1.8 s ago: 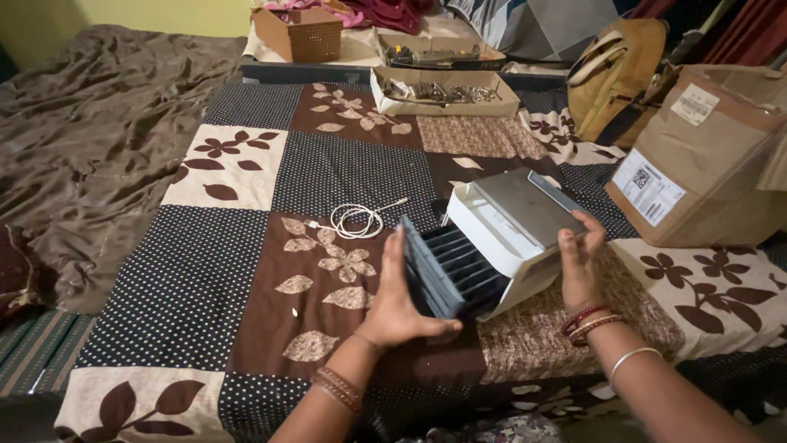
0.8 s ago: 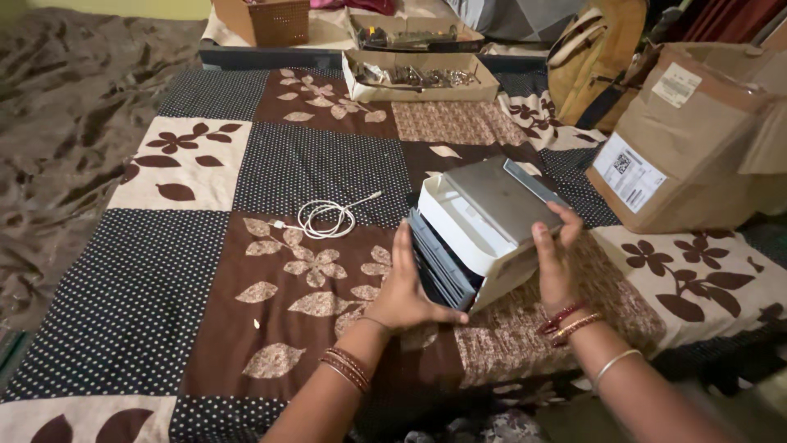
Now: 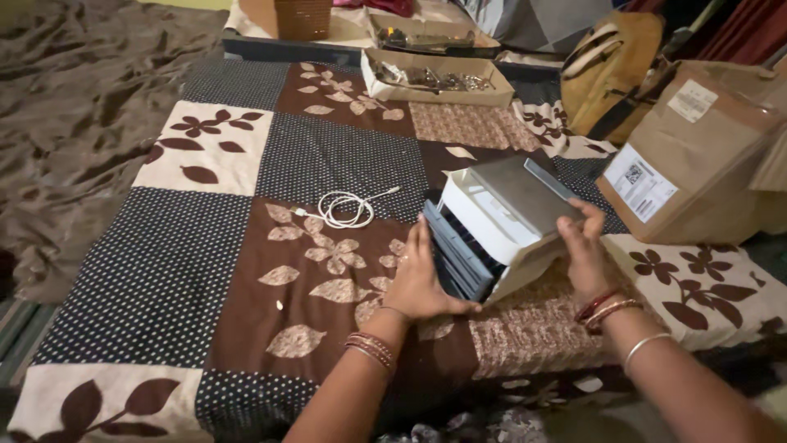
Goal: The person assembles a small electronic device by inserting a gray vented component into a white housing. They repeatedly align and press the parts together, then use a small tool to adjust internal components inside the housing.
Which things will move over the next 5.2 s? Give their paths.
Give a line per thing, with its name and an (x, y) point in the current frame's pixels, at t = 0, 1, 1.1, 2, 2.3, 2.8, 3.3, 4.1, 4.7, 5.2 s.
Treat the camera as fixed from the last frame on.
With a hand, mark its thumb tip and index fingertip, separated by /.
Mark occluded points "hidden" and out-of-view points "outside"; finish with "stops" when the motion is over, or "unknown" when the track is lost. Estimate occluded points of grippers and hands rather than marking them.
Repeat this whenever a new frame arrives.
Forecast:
white cooler housing with gray lid: (507, 224) (458, 217) (460, 216) (477, 197) (479, 218) (481, 261) (472, 256) stops
gray vented grille drawer: (455, 258) (470, 300) (475, 302) (486, 254) (481, 276) (450, 352) (450, 405) (261, 332) (240, 335) (244, 311)
black filter cartridge with blue fins: hidden hidden hidden hidden hidden (460, 321) (467, 347) (304, 289) (291, 317) (300, 321)
left hand: (478, 310)/(413, 213) (412, 306)/(389, 259) (417, 308)/(393, 261) (430, 244)/(413, 225) (443, 213)/(428, 176) (425, 283)/(421, 236) (400, 293)/(386, 247) (237, 345)/(212, 314) (280, 385)/(186, 332) (247, 386)/(235, 313)
right hand: (565, 222)/(574, 204) (491, 152)/(474, 161) (494, 152)/(473, 159) (518, 201)/(505, 206) (511, 249)/(501, 241) (485, 360)/(483, 340) (478, 407)/(484, 387) (273, 338)/(288, 319) (332, 259)/(331, 248) (331, 277)/(337, 259)

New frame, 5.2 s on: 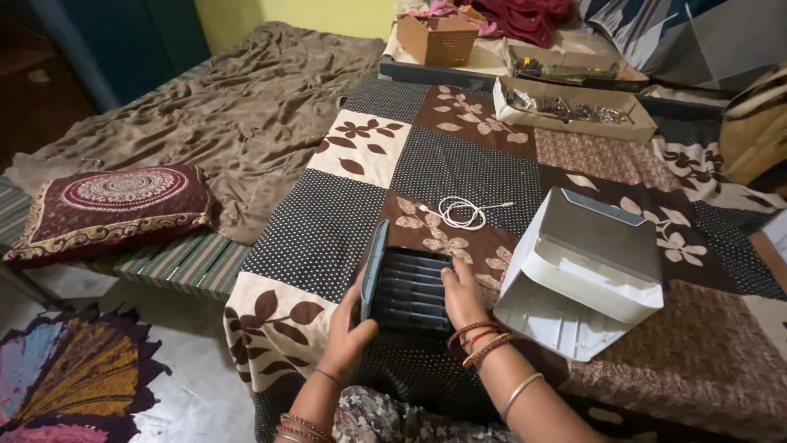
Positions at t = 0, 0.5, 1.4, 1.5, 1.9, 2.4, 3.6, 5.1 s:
gray vented grille drawer: (374, 273) (375, 272) (393, 265) (394, 256) (392, 239) (400, 237) (408, 233) (399, 243)
black filter cartridge with blue fins: (413, 293) (407, 287) (417, 281) (422, 286) (413, 280) (407, 284) (411, 284) (438, 281)
left hand: (372, 325)/(371, 272) (378, 328)/(371, 264) (391, 319)/(382, 265) (384, 299)/(369, 260) (424, 325)/(342, 261) (418, 333)/(344, 248) (414, 333)/(358, 246) (380, 271)/(396, 266)
right hand: (443, 265)/(449, 253) (414, 341)/(404, 243) (419, 321)/(419, 241) (415, 299)/(429, 236) (453, 292)/(415, 232) (444, 311)/(406, 242) (451, 302)/(410, 241) (471, 297)/(423, 245)

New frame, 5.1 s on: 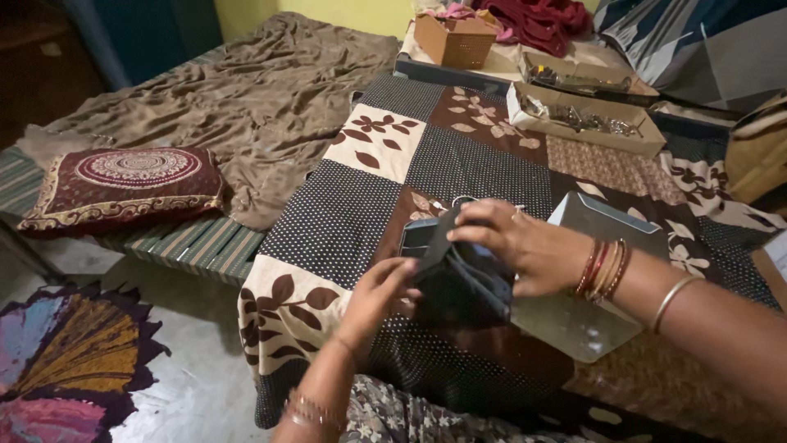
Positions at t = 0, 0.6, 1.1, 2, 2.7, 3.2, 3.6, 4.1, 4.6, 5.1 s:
gray vented grille drawer: (419, 236) (419, 236) (419, 236) (439, 230) (443, 229) (446, 232) (454, 237) (457, 231) (454, 235) (448, 230)
black filter cartridge with blue fins: (462, 273) (448, 259) (440, 256) (442, 271) (441, 273) (438, 280) (455, 285) (456, 275) (448, 275) (449, 274)
left hand: (401, 262)/(413, 259) (416, 247)/(444, 232) (359, 243)/(368, 231) (409, 293)/(393, 246) (408, 293)/(398, 249) (406, 300)/(400, 250) (404, 295)/(398, 251) (414, 268)/(397, 240) (422, 261)/(401, 238) (414, 257)/(400, 241)
right hand: (492, 291)/(451, 236) (477, 260)/(475, 175) (464, 298)/(451, 197) (472, 311)/(437, 228) (472, 308)/(430, 232) (463, 317)/(426, 241) (453, 276)/(447, 245) (494, 231)/(500, 213) (469, 268)/(498, 248) (486, 258)/(487, 259)

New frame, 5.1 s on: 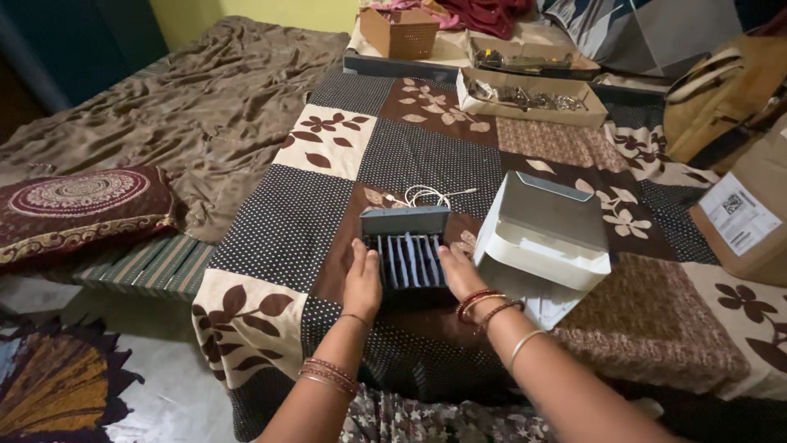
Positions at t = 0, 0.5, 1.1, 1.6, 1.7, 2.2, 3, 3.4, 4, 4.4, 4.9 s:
white cooler housing with gray lid: (544, 244) (544, 244) (544, 244) (544, 244) (544, 244) (544, 244) (542, 251) (520, 232) stops
gray vented grille drawer: (405, 223) (407, 231) (409, 228) (409, 227) (408, 235) (392, 238) (392, 266) (405, 263) (428, 278) (450, 277) (441, 277)
black filter cartridge with blue fins: (409, 266) (415, 273) (415, 271) (410, 267) (409, 274) (410, 280) (422, 305) (438, 294) (478, 289) (495, 283) (482, 278)
left hand: (371, 253)/(358, 239) (372, 247)/(359, 241) (372, 246)/(363, 237) (369, 249)/(364, 241) (369, 250)/(363, 240) (357, 260)/(349, 260) (382, 344)/(398, 255) (396, 330)/(381, 303) (445, 341)/(410, 334) (474, 330)/(444, 335) (465, 326)/(433, 334)
right hand: (443, 246)/(447, 247) (448, 235)/(452, 236) (455, 239)/(454, 250) (447, 249)/(452, 249) (444, 248)/(448, 247) (443, 283)/(457, 251) (551, 277)/(577, 225) (513, 247)/(550, 219) (552, 208)/(583, 196) stops

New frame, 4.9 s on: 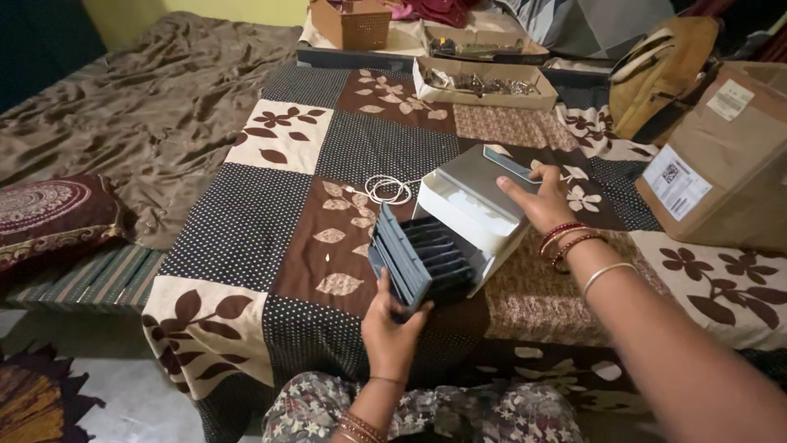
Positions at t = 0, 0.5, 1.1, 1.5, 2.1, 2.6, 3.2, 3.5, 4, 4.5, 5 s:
gray vented grille drawer: (400, 258) (404, 253) (409, 253) (406, 251) (409, 252) (407, 249) (409, 248) (408, 246) (438, 232) (441, 231) (445, 235)
black filter cartridge with blue fins: (439, 256) (443, 251) (445, 247) (445, 245) (444, 245) (443, 244) (443, 239) (441, 235) hidden hidden hidden
left hand: (426, 305)/(395, 315) (432, 299)/(392, 262) (440, 295)/(396, 266) (437, 309)/(385, 261) (427, 310)/(374, 215) (429, 302)/(374, 214) (431, 299)/(375, 217) (433, 297)/(378, 221) (461, 283)/(399, 194) (463, 280)/(399, 198) (470, 275)/(402, 201)

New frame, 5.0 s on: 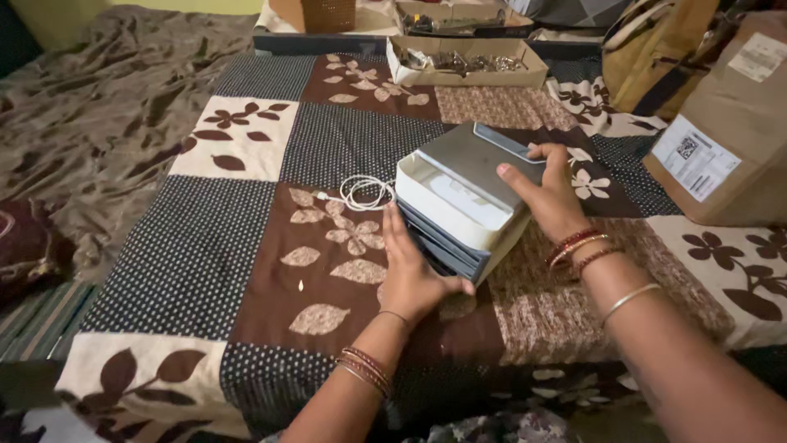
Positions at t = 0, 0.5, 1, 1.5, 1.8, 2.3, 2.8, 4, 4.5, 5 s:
white cooler housing with gray lid: (465, 194) (467, 190) (471, 191) (464, 190) (464, 195) (466, 199) (468, 194) (479, 173) (480, 161) (483, 158)
gray vented grille drawer: (439, 244) (441, 237) (439, 245) (459, 254) (459, 260) (460, 263) (462, 259) (465, 223) (470, 209) (470, 203)
left hand: (473, 289)/(383, 205) (476, 284)/(387, 194) (413, 225)/(376, 193) (410, 256)/(400, 228) (405, 253)/(399, 219) (404, 255)/(399, 228) (411, 267)/(398, 262) (412, 235)/(400, 210) (411, 225)/(401, 189) (415, 220)/(407, 184)
right hand: (503, 171)/(532, 153) (512, 170)/(531, 154) (524, 164)/(539, 147) (508, 225)/(487, 228) (520, 248)/(492, 246) (517, 254)/(499, 259) (499, 271)/(514, 261) (474, 236)/(469, 213) (477, 216)/(458, 198) (477, 206)/(458, 185)

